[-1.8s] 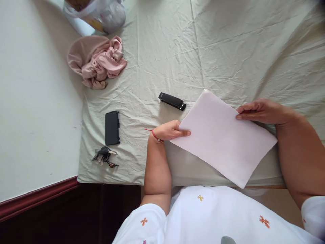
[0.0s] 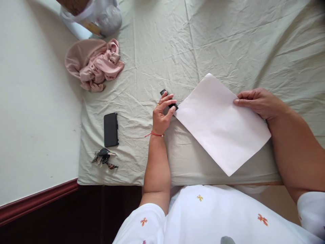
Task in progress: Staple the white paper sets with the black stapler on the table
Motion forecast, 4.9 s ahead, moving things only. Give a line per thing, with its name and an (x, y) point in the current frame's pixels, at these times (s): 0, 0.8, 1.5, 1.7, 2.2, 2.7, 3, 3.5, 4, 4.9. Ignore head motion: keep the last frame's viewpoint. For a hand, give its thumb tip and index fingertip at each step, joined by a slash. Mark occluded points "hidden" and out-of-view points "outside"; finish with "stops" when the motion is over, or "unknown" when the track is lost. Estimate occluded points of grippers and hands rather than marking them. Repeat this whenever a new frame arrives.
stack of white paper sheets: (222, 124) (225, 124) (225, 124) (225, 125) (226, 127) (225, 122) (216, 114) (212, 126) (214, 133) (213, 130)
black stapler: (169, 100) (169, 101) (170, 102) (169, 101) (170, 100) (177, 94) stops
left hand: (175, 107)/(176, 103) (174, 107)/(176, 104) (176, 108)/(178, 105) (174, 107)/(176, 103) (175, 104)/(163, 93) (179, 104)/(174, 96) (172, 100)/(174, 108) (176, 107)/(173, 109) (178, 115)/(176, 115) (175, 114)/(173, 116)
right hand: (231, 106)/(233, 105) (232, 105)/(235, 105) (232, 104)/(235, 105) (232, 105)/(233, 105) (236, 106)/(237, 106) (238, 102)/(238, 103) (236, 99)/(236, 101) (228, 113)/(231, 119) (226, 112)/(232, 117) (227, 108)/(229, 108)

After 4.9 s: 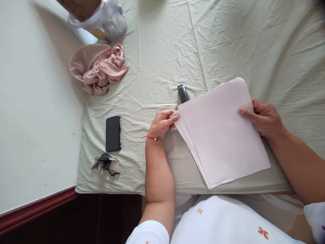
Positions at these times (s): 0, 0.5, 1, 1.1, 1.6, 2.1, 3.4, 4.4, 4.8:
stack of white paper sheets: (223, 133) (220, 131) (220, 130) (220, 130) (219, 131) (219, 130) (220, 131) (217, 132) (211, 103)
left hand: (183, 116)/(179, 118) (180, 109)/(172, 117) (177, 108)/(174, 114) (177, 108)/(172, 115) (175, 106)/(167, 116) (169, 101)/(168, 114) (170, 100)/(175, 111) (180, 109)/(178, 114) (161, 100)/(160, 106)
right hand: (238, 110)/(239, 110) (236, 111)/(236, 109) (237, 110)/(236, 108) (237, 110)/(236, 107) (236, 110)/(235, 108) (236, 110)/(235, 107) (238, 108)/(242, 113) (238, 110)/(236, 111) (284, 97)/(243, 104)

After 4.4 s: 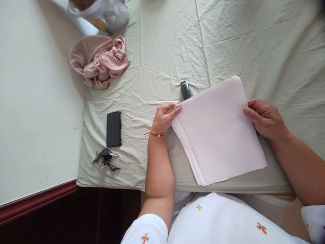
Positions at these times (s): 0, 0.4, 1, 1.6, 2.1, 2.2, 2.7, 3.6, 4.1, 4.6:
stack of white paper sheets: (220, 131) (215, 102) (222, 81) (226, 108) (233, 86) (230, 84) (230, 90) (231, 91) (231, 92) (226, 127)
left hand: (183, 106)/(181, 111) (164, 96)/(162, 102) (175, 102)/(168, 101) (179, 111)/(178, 105) (186, 117)/(184, 114) (185, 119)/(182, 113) (185, 120)/(182, 113) (185, 117)/(181, 113) (183, 111)/(181, 104) (188, 128)/(188, 128)
right hand: (243, 109)/(240, 111) (294, 97)/(248, 103) (243, 113)/(251, 99) unknown

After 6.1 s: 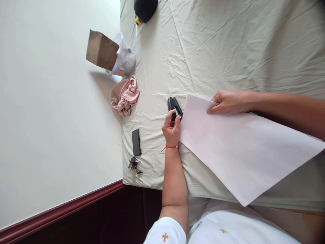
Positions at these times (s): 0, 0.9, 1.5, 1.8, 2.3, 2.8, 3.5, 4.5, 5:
stack of white paper sheets: (241, 146) (239, 140) (239, 134) (240, 134) (237, 133) (212, 119) (206, 117) stops
left hand: (179, 116)/(176, 111) (170, 120)/(168, 112) (172, 120)/(171, 115) (175, 120)/(172, 116) (175, 119)/(168, 115) unknown
right hand: (207, 114)/(210, 118) (209, 104)/(220, 107) (213, 103)/(224, 105) (213, 104)/(224, 106) (213, 103)/(221, 107) (209, 98)/(214, 102) (209, 105)/(211, 102) (210, 99)/(213, 98) (209, 98)/(213, 98)

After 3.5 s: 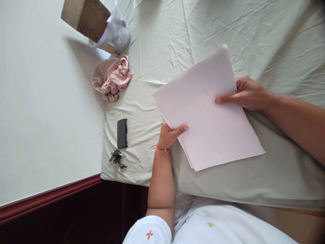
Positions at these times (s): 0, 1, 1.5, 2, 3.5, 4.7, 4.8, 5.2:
stack of white paper sheets: (208, 113) (207, 112) (208, 112) (208, 113) (209, 119) (213, 86) (210, 85) (223, 105)
left hand: (187, 127)/(184, 121) (170, 116)/(172, 114) (160, 114)/(168, 113) (162, 114)/(170, 114) (178, 115)/(178, 113) (167, 122)/(160, 111) (164, 123)/(159, 118) (174, 123)/(168, 117)
right hand: (216, 100)/(216, 99) (216, 95)/(217, 95) (215, 94)/(217, 95) (214, 95)/(217, 98) (213, 98)/(214, 102) (245, 120)/(265, 90) (251, 123)/(269, 101) (241, 117)/(245, 102)

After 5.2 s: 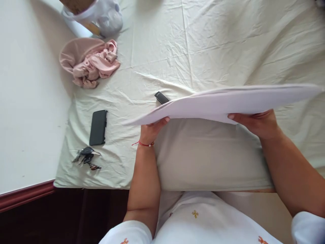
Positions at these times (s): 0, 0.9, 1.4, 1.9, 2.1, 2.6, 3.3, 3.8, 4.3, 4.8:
stack of white paper sheets: (216, 105) (212, 94) (212, 94) (227, 133) (221, 142) (212, 143) (220, 156) (224, 150) (226, 143) (223, 140)
left hand: (169, 118)/(163, 113) (174, 126)/(169, 117) (174, 125)/(169, 115) (173, 129)/(178, 126) (176, 134)/(179, 133) (180, 135)/(179, 138) (180, 137)/(177, 144) (173, 122)/(172, 124) (168, 111)/(163, 101) (171, 113)/(172, 107)
right hand: (229, 117)/(232, 105) (223, 120)/(225, 106) (222, 121)/(225, 104) (271, 87)/(239, 100) (278, 91)/(241, 108) (248, 110)/(233, 104) (207, 125)/(206, 126) (216, 119)/(219, 123) (222, 114)/(221, 117) (222, 114)/(221, 118)

